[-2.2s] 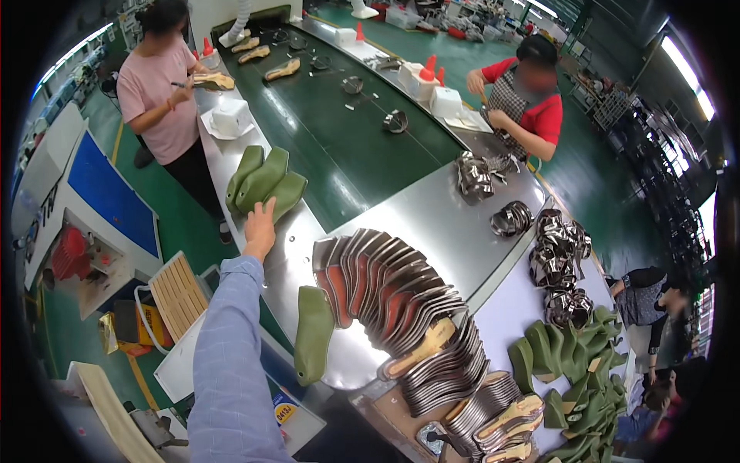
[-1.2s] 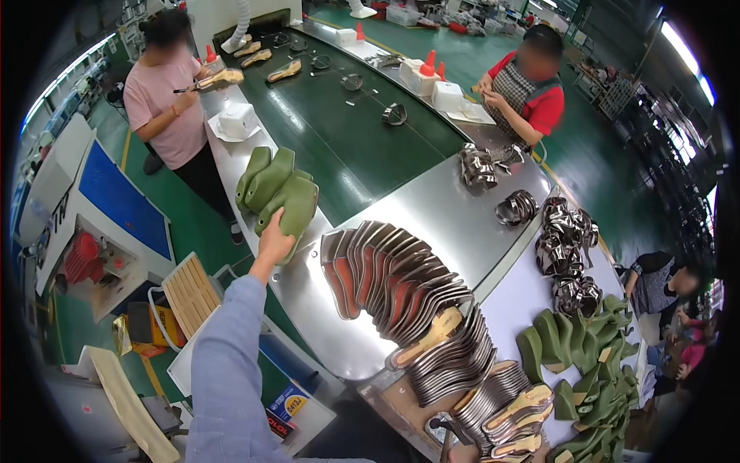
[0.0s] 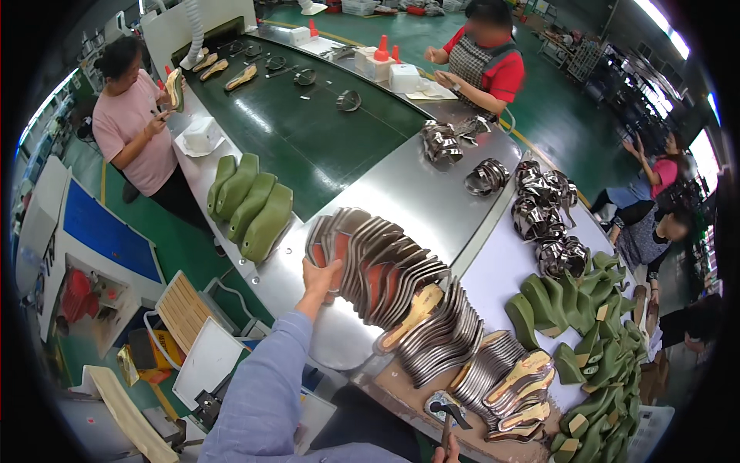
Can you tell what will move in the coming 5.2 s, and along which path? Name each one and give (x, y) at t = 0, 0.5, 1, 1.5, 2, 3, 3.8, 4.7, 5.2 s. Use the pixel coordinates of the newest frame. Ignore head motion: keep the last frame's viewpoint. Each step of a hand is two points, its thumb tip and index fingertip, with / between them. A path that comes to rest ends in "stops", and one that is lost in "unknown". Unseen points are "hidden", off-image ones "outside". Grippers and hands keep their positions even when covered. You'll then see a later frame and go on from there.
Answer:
hammer with wooden handle: (447, 426) (457, 432) (488, 461) (522, 448) (521, 456) stops
green shoe last: (569, 363) (569, 363) (569, 363) (569, 363) (564, 361) outside outside (423, 450) (425, 449)
yellow and red-brown insole: hidden hidden hidden hidden (398, 387) outside (441, 437) (429, 436) (429, 435)
stack of red-brown and grey insoles: (353, 257) (385, 263) (396, 269) (389, 264) (381, 272) stops
left hand: (338, 262)/(311, 251) (387, 287)/(356, 253) (377, 278)/(363, 260) (350, 249)/(342, 240) (395, 392)/(395, 377) outside/(453, 444) outside/(430, 455) (432, 409)/(438, 398) (450, 396)/(450, 390)
right hand: (440, 449)/(451, 436) (448, 452)/(460, 439) outside outside/(513, 459) (560, 378)/(575, 367) outside outside (437, 454)/(456, 448) (437, 454)/(456, 447)

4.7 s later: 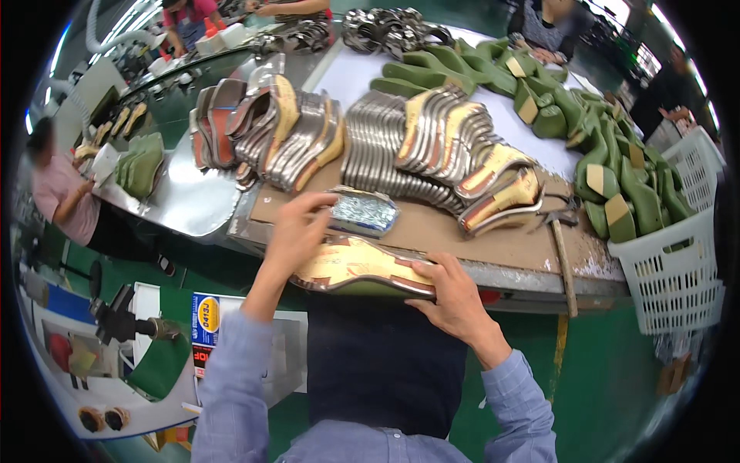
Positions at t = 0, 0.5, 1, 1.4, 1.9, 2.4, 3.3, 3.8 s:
hammer with wooden handle: (562, 255) (562, 255) (562, 255) (562, 255) (580, 251) (493, 280) (522, 287) (489, 274)
green shoe last: (364, 288) (368, 287) (364, 289) (391, 295) (418, 301) (419, 301) (422, 297) (414, 295)
yellow and red-brown insole: (363, 265) (363, 263) (359, 261) (372, 269) (374, 272) (375, 273) (379, 272) (373, 268)
left hand: (333, 213)/(333, 198) (361, 198)/(359, 193) (353, 194)/(352, 187) (416, 258)/(414, 257) (429, 270)/(424, 266) (429, 276)/(423, 267) (413, 296)/(405, 256) (396, 299)/(402, 263)
right hand: (411, 302)/(419, 262) (413, 303)/(420, 263) (410, 299)/(420, 262) (463, 285)/(483, 260) (577, 277)/(586, 255) (507, 331)/(510, 300) (519, 343)/(535, 307) (499, 326)/(507, 289)

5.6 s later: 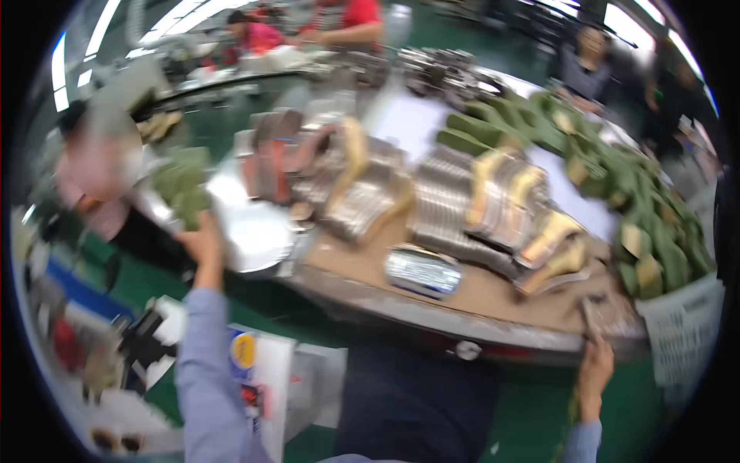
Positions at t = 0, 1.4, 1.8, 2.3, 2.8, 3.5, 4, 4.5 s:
green shoe last: (631, 240) (631, 240) (621, 227) (628, 305) (473, 371) (434, 366) (436, 366) (465, 367)
yellow and red-brown insole: hidden (454, 253) (380, 328) (493, 295) (447, 272) (413, 330) (413, 332) (423, 332)
yellow and red-brown insole: hidden (454, 253) (380, 328) (493, 295) (447, 272) (413, 330) (413, 332) (423, 332)
left hand: (201, 210)/(181, 229) (470, 281)/(461, 264) (404, 340)/(392, 317) (503, 305)/(486, 278) (423, 330)/(457, 306) (407, 260)/(406, 247) (416, 250)/(414, 245) (464, 321)/(462, 315)
right hand: (590, 347)/(596, 333) (607, 250)/(620, 242) (627, 241)/(628, 213) (605, 244)/(599, 230) (454, 418)/(470, 362) (457, 356)/(462, 328) stops

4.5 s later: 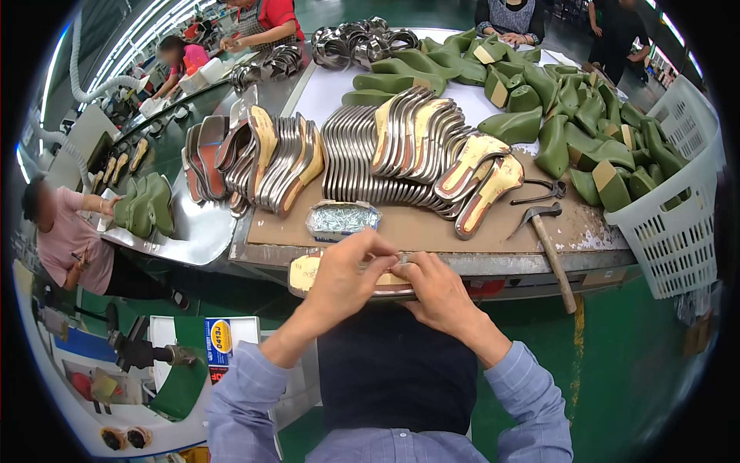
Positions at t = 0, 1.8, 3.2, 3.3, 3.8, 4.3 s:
hammer with wooden handle: (547, 249) (465, 267) (653, 222) (596, 253) (456, 274) (456, 278)
left hand: (390, 258)/(387, 253) (414, 280)/(400, 270) (388, 302)/(381, 272) (392, 300)/(385, 271) (388, 305)/(382, 274) (386, 304)/(387, 267)
right hand: (406, 299)/(398, 267) (496, 318)/(493, 283) (576, 313)/(613, 278) (531, 330)/(561, 293) (487, 321)/(484, 287) (495, 316)/(487, 290)

